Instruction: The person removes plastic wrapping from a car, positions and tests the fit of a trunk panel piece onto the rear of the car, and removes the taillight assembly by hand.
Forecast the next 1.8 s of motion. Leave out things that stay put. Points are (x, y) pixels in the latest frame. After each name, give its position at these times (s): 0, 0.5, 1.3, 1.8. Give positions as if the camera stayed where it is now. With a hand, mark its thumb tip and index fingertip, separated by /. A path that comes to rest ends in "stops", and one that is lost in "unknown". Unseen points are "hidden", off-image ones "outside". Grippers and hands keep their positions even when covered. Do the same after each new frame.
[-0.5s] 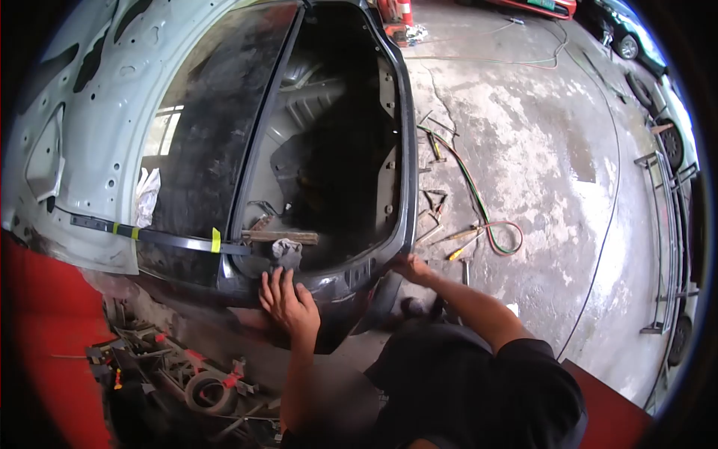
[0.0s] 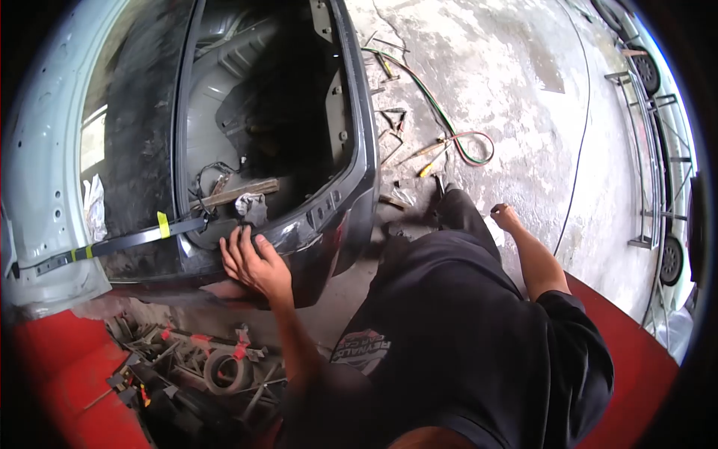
left hand: (259, 237)/(247, 228) (250, 245)/(238, 239) (348, 66)/(344, 62) (331, 7)/(330, 7)
right hand: (491, 214)/(492, 212) (499, 131)/(495, 129) (503, 88)/(499, 89) (462, 19)/(458, 21)

